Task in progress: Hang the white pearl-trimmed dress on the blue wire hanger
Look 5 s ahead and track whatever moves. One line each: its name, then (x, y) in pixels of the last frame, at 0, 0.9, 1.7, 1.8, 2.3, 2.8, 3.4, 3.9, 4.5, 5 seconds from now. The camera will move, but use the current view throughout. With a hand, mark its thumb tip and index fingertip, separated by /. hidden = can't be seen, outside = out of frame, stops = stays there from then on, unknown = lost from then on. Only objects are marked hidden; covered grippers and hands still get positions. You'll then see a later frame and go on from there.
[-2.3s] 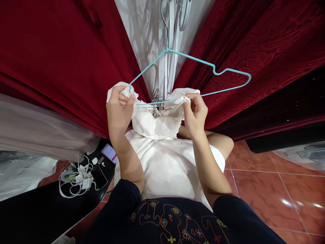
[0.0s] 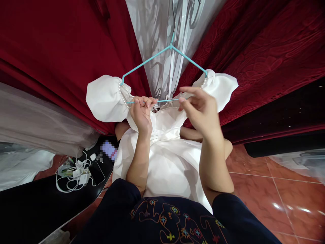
left hand: (134, 94)/(142, 106) (146, 99)/(139, 93) (96, 94)/(99, 92) (102, 97)/(102, 95) (149, 108)/(147, 100) (146, 101)/(143, 103) (145, 100)/(142, 102) (143, 100)/(140, 103) (148, 100)/(144, 102) (151, 104)/(148, 103)
right hand: (178, 99)/(178, 93) (175, 105)/(178, 105) (176, 103)/(179, 106) (175, 104)/(178, 106) (173, 102)/(177, 105) (187, 98)/(192, 94) (218, 80)/(224, 82) (215, 80)/(217, 87) (197, 108)/(195, 106) (185, 101)/(184, 101)

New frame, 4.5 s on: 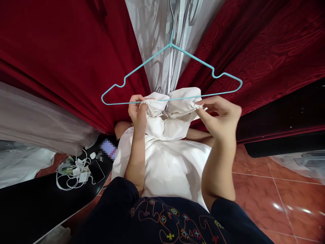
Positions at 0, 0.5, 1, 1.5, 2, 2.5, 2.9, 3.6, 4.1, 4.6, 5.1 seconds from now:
blue wire hanger: (171, 73) (174, 73) (178, 72) (178, 72) (178, 72) (177, 72) (173, 74) (171, 75) (171, 74) (170, 74) (173, 72)
left hand: (146, 99)/(142, 101) (150, 103)/(146, 102) (121, 106)/(121, 105) (109, 95)/(105, 95) (133, 84)/(127, 82) (145, 96)/(151, 99) (137, 96)/(142, 105) (133, 96)/(139, 105) (134, 97)/(139, 105) (134, 98)/(140, 105) (155, 103)/(157, 103)
right hand: (196, 107)/(194, 106) (184, 100)/(183, 101) (187, 101)/(186, 100) (187, 101)/(186, 100) (187, 100)/(186, 100) (185, 100)/(186, 100) (194, 109)/(198, 109) (245, 83)/(254, 88) (225, 77)/(232, 79) (205, 88)/(211, 87) (175, 101)/(176, 103)

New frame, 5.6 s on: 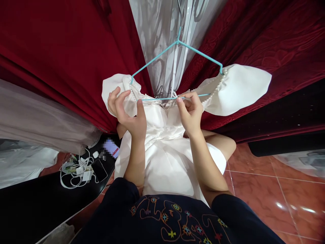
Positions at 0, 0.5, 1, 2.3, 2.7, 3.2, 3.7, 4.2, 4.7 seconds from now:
left hand: (140, 99)/(132, 92) (121, 88)/(122, 79) (113, 96)/(111, 90) (152, 101)/(154, 100) (150, 101)/(152, 100) (153, 102)/(154, 103) (149, 101)/(151, 101) (151, 99)/(151, 99) (153, 101)/(154, 100)
right hand: (179, 99)/(180, 102) (180, 99)/(181, 101) (181, 96)/(183, 100) (174, 100)/(176, 100) (198, 87)/(213, 80) (226, 73)/(228, 74) (232, 89)/(234, 89) (208, 103)/(208, 101) (184, 105)/(180, 98)

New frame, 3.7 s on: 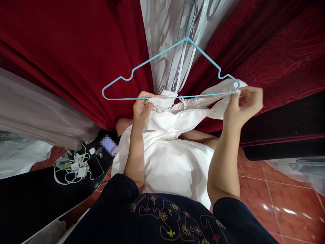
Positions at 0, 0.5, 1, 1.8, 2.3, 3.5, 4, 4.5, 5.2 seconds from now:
blue wire hanger: (179, 69) (184, 69) (184, 69) (190, 70) (189, 70) (191, 69) (187, 70) (184, 70) (181, 70)
left hand: (154, 99)/(155, 99) (156, 97)/(155, 97) (158, 99)/(157, 99) (114, 99)/(114, 97) (121, 80)/(122, 74) (155, 92)/(161, 92) (137, 91)/(145, 104) (132, 88)/(143, 103) (134, 89)/(143, 103)
right hand: (235, 93)/(237, 93) (212, 105)/(212, 103) (189, 105)/(184, 98) (196, 101)/(191, 99) (192, 103)/(188, 102) (193, 102)/(190, 100) (195, 112)/(196, 105) (265, 84)/(271, 90) (218, 84)/(228, 83)

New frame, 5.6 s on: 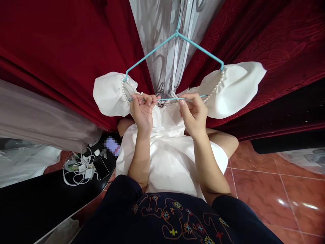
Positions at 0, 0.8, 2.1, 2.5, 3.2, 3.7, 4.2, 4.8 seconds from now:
blue wire hanger: (176, 67) (177, 67) (173, 68) (171, 68) (168, 68) (172, 67) (173, 67) (182, 66)
left hand: (131, 92)/(141, 105) (136, 95)/(125, 87) (146, 98)/(147, 97) (143, 98)/(143, 97) (140, 96)/(141, 97) (142, 96)/(142, 97) (144, 95)/(143, 98) (137, 104)/(137, 102)
right hand: (179, 103)/(178, 101) (182, 100)/(182, 101) (178, 98)/(178, 100) (203, 87)/(219, 80) (253, 69)/(253, 76) (206, 106)/(205, 102) (183, 95)/(181, 87) (190, 92)/(186, 95)

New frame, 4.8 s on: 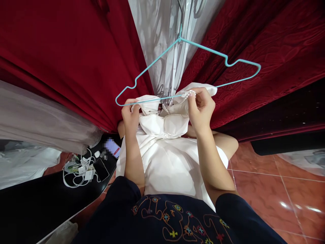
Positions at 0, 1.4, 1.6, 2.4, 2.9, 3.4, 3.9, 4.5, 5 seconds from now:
blue wire hanger: (183, 68) (183, 68) (182, 68) (177, 69) (176, 69) (174, 69) (174, 69) (174, 68) (176, 68)
left hand: (138, 105)/(138, 103) (153, 93)/(159, 95) (151, 95)/(154, 99) (142, 93)/(146, 99) (141, 93)/(146, 100) (139, 92)/(144, 100) (140, 93)/(145, 100) (140, 92)/(145, 99) (146, 95)/(150, 101)
right hand: (191, 94)/(187, 97) (191, 95)/(187, 98) (190, 100)/(186, 96) (257, 84)/(258, 89) (251, 83)/(257, 87) (224, 75)/(227, 82) (212, 82)/(221, 87) (205, 92)/(212, 87) (174, 95)/(174, 104)

